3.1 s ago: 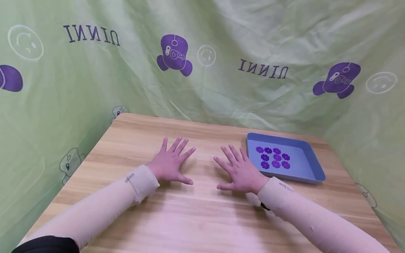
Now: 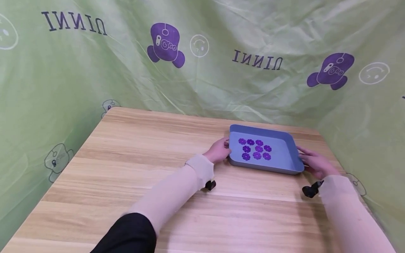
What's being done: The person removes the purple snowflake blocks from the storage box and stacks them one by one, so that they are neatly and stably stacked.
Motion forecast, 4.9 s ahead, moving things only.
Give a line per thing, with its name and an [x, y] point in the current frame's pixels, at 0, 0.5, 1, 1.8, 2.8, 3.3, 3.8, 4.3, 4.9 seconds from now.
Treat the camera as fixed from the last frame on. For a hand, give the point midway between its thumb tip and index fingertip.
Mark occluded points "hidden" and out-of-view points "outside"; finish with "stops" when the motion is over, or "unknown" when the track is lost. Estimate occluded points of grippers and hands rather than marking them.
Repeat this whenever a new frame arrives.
blue storage tray: [265, 149] [243, 150] [229, 151] [217, 153] stops
purple snowflake block: [246, 157] [225, 158] [211, 160] [200, 162] stops
purple snowflake block: [247, 149] [226, 150] [213, 152] [202, 154] stops
purple snowflake block: [242, 141] [222, 142] [209, 143] [199, 145] stops
left hand: [230, 145] [209, 146] [193, 148] [181, 151] [202, 143] [201, 162] stops
right hand: [299, 151] [278, 151] [264, 152] [248, 160] unknown

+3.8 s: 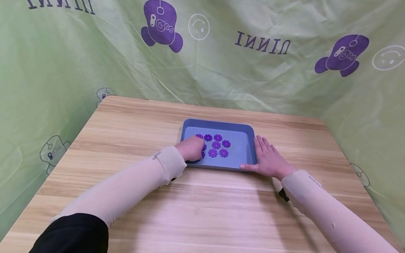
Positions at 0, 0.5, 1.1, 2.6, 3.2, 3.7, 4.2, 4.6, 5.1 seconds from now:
purple snowflake block: [202, 155] [203, 155] [201, 157] [191, 141] [161, 134] [151, 141] stops
left hand: [199, 154] [203, 153] [202, 155] [187, 140] [157, 133] [147, 139] stops

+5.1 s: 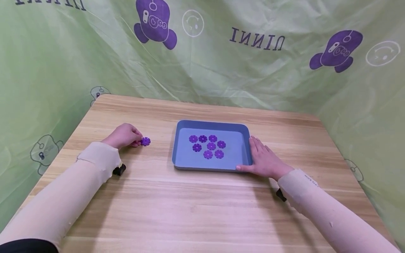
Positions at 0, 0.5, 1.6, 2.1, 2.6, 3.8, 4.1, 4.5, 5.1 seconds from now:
purple snowflake block: [197, 148] [197, 148] [197, 148] [198, 147] [198, 147] [195, 142] [190, 133] [180, 131] [163, 130]
left hand: [140, 140] [143, 131] [198, 139] [198, 149] [196, 149] [193, 140] [187, 132] [176, 129] [159, 129]

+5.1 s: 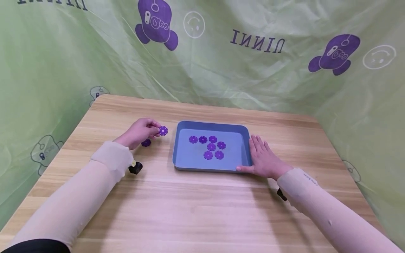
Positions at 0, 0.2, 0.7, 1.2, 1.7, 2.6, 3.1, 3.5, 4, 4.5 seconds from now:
purple snowflake block: [163, 131] [158, 130] [144, 133] [141, 140] [143, 140] [145, 141] stops
left hand: [159, 129] [154, 129] [139, 132] [136, 138] [137, 139] [139, 140] [140, 141] [139, 140] [145, 131] [184, 130]

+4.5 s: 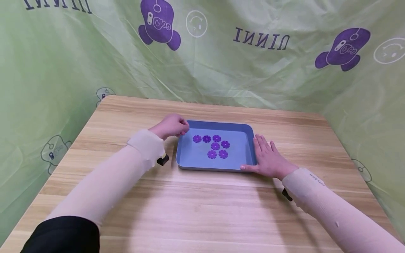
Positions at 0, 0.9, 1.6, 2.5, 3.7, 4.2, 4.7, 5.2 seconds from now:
purple snowflake block: [197, 138] [198, 139] [198, 141] [169, 132] [147, 137] stops
left hand: [187, 130] [197, 138] [197, 140] [165, 131] [143, 136] stops

